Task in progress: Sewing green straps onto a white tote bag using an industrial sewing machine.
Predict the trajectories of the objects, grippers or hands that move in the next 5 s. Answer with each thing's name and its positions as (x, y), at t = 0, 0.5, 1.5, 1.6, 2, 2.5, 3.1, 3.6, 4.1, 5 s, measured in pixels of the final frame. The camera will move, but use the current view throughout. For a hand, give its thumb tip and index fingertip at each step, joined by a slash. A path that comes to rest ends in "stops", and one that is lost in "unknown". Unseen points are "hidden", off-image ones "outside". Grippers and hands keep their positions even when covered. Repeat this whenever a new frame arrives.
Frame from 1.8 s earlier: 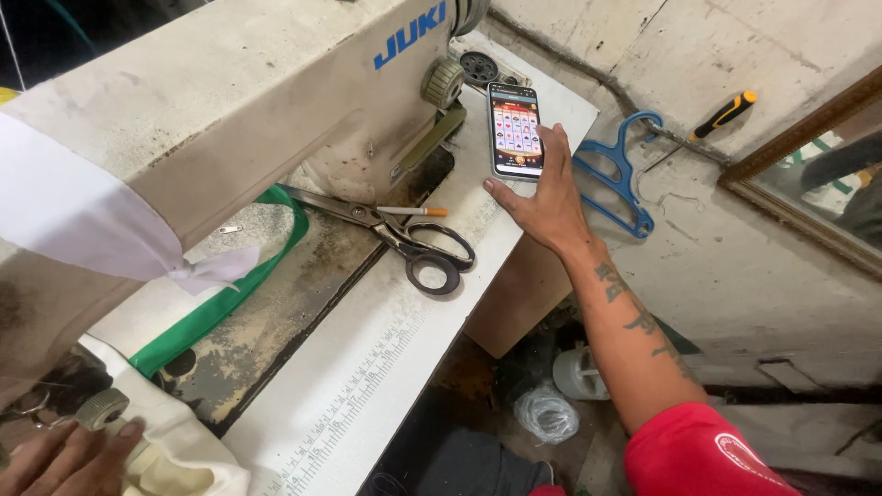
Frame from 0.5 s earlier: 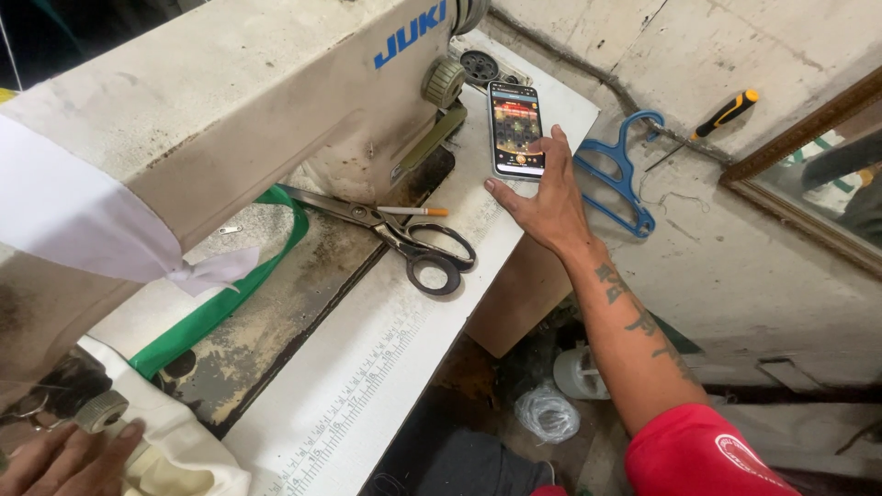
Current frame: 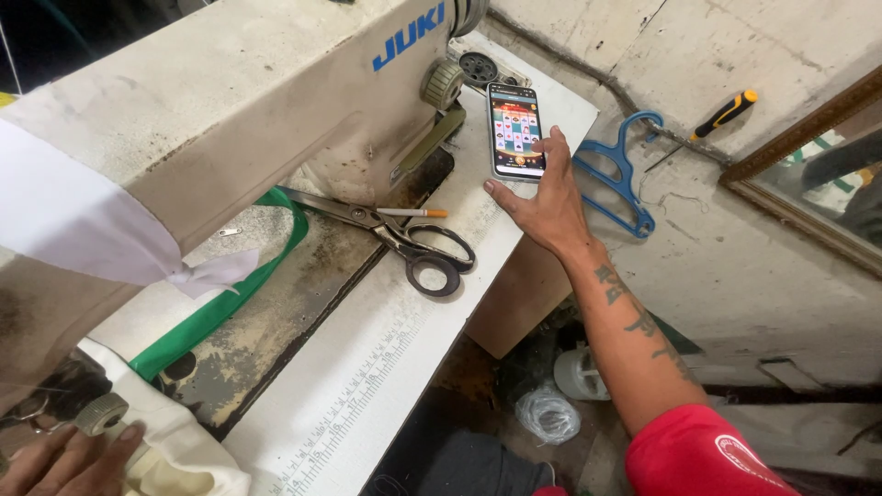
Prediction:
left hand: (113, 462)/(138, 424) (117, 460)/(136, 424) (120, 460)/(137, 423) (117, 460)/(138, 424) (116, 459)/(138, 422) (124, 461)/(138, 424) (117, 463)/(137, 424) (120, 460)/(137, 422) (117, 470)/(134, 428) (135, 474)/(133, 427)
right hand: (491, 187)/(545, 137) (491, 188)/(539, 143) (491, 186)/(537, 147) (491, 186)/(535, 148) (491, 186)/(536, 148) (491, 185)/(540, 141) (491, 186)/(525, 155) (492, 187)/(538, 136) stops

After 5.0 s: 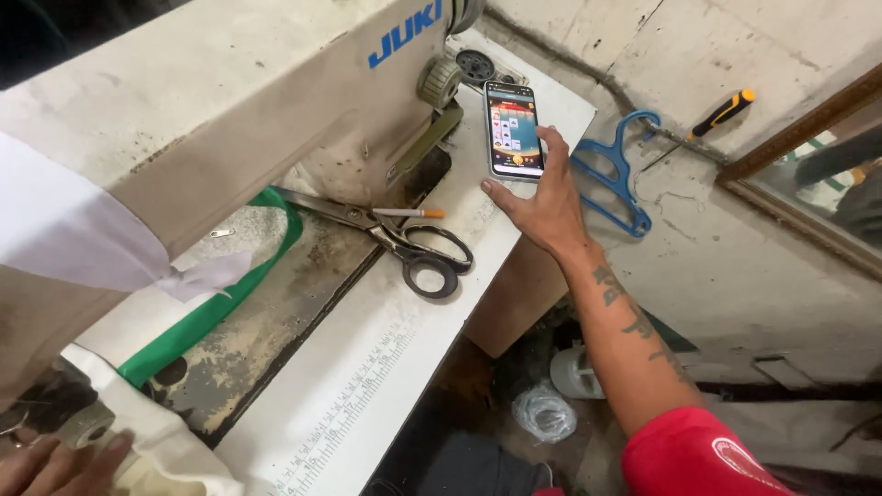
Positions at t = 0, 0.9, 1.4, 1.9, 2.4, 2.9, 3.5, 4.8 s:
white tote bag with green straps: (158, 452) (158, 452) (158, 452) (158, 452) outside outside outside outside
left hand: (126, 480)/(123, 433) (132, 473)/(132, 432) outside/(125, 434) outside outside outside outside/(140, 467) outside/(148, 483)
right hand: (488, 187)/(537, 134) (487, 189)/(541, 132) (488, 189)/(540, 134) (460, 385)/(430, 312) outside outside outside outside

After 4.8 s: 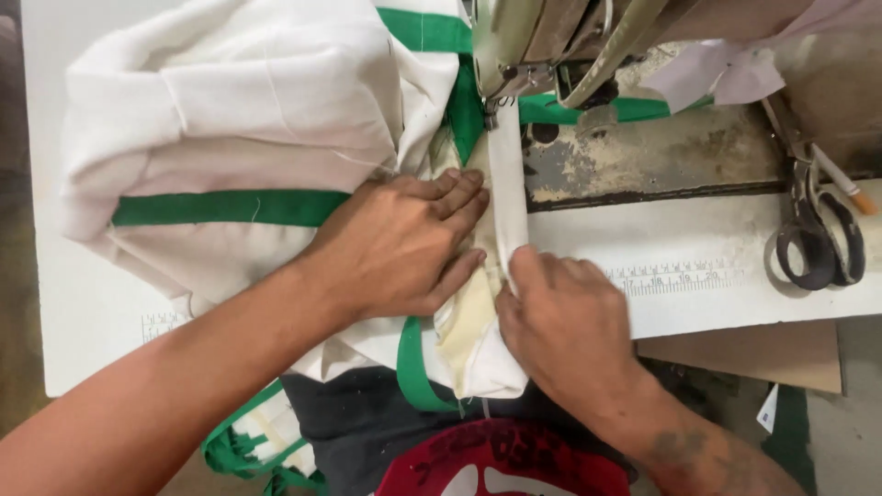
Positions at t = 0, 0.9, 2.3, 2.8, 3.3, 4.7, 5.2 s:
white tote bag with green straps: (303, 179) (315, 190) (334, 210) (317, 271) (319, 269) (353, 300) (356, 290)
left hand: (484, 258)/(486, 194) (460, 262)/(496, 199) (439, 291)/(495, 210) (457, 236)/(478, 208) (452, 254)/(477, 225) (484, 286)/(495, 211) (493, 317)/(526, 240)
right hand: (516, 287)/(528, 284) (500, 251)/(500, 186) (627, 268)/(598, 229) (508, 321)/(553, 331) (531, 365)/(533, 356) (544, 394)/(578, 430) (566, 365)/(610, 303)

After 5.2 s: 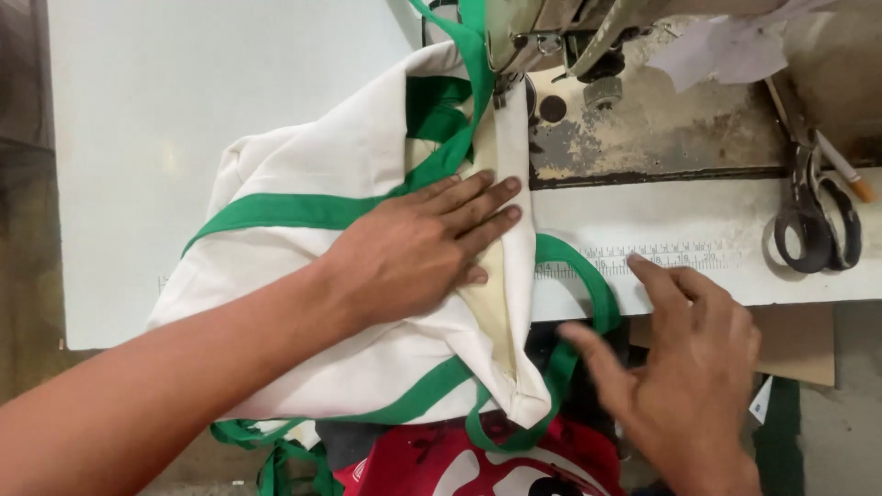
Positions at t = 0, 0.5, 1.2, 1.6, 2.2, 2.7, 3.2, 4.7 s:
white tote bag with green straps: (358, 262) (356, 264) (336, 250) (346, 251) (350, 244) (351, 233) (352, 199) (348, 225)
left hand: (491, 282)/(526, 205) (473, 241)/(508, 191) (445, 275)/(525, 245) (471, 227)/(524, 189) (490, 241)/(508, 194) (485, 234)/(511, 176) (479, 197)/(509, 132) (485, 248)/(520, 185)
right hand: (561, 330)/(608, 271) (511, 307)/(560, 284) (532, 310)/(549, 314) (507, 335)/(519, 327) (508, 242)/(514, 173) (505, 224)/(513, 157) (512, 186)/(514, 113) (524, 311)/(537, 301)

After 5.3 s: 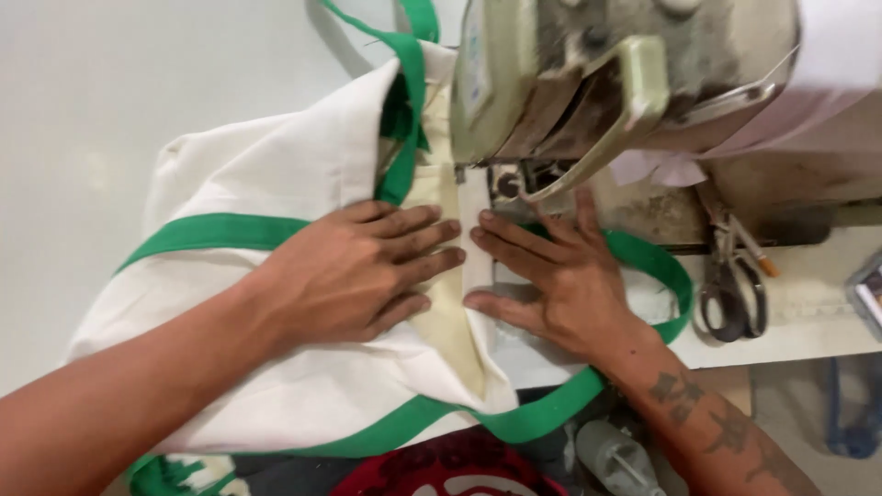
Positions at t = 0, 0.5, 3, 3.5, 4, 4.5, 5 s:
white tote bag with green straps: (296, 282) (297, 257) hidden (395, 240) (305, 411) (326, 424) (396, 376)
left hand: (431, 308)/(464, 252) (257, 141)/(241, 41) unknown
right hand: (470, 301)/(473, 235) (473, 276)/(469, 217) (630, 406)/(654, 335) (412, 430)/(407, 380) outside outside unknown

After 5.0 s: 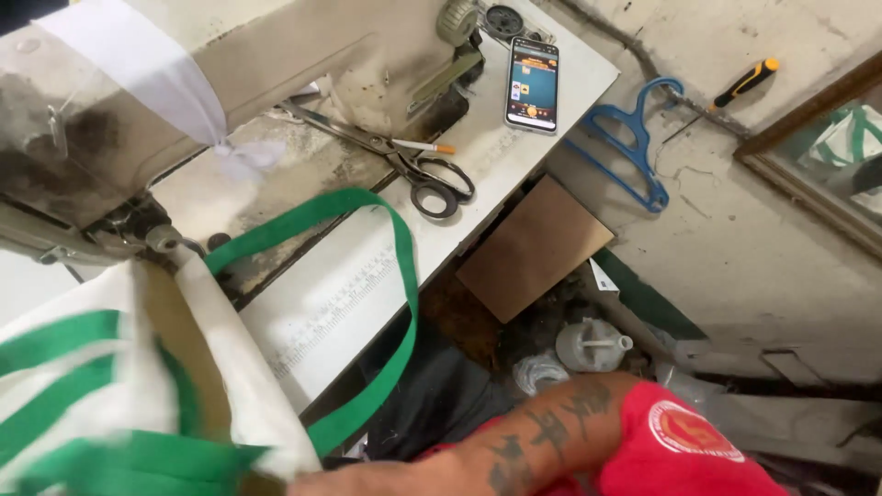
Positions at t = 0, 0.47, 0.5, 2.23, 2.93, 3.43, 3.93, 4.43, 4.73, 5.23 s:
white tote bag with green straps: (109, 461) (154, 397) (152, 401) (152, 386) (153, 381) (162, 413) (133, 472) (121, 467) (123, 467) (197, 387)

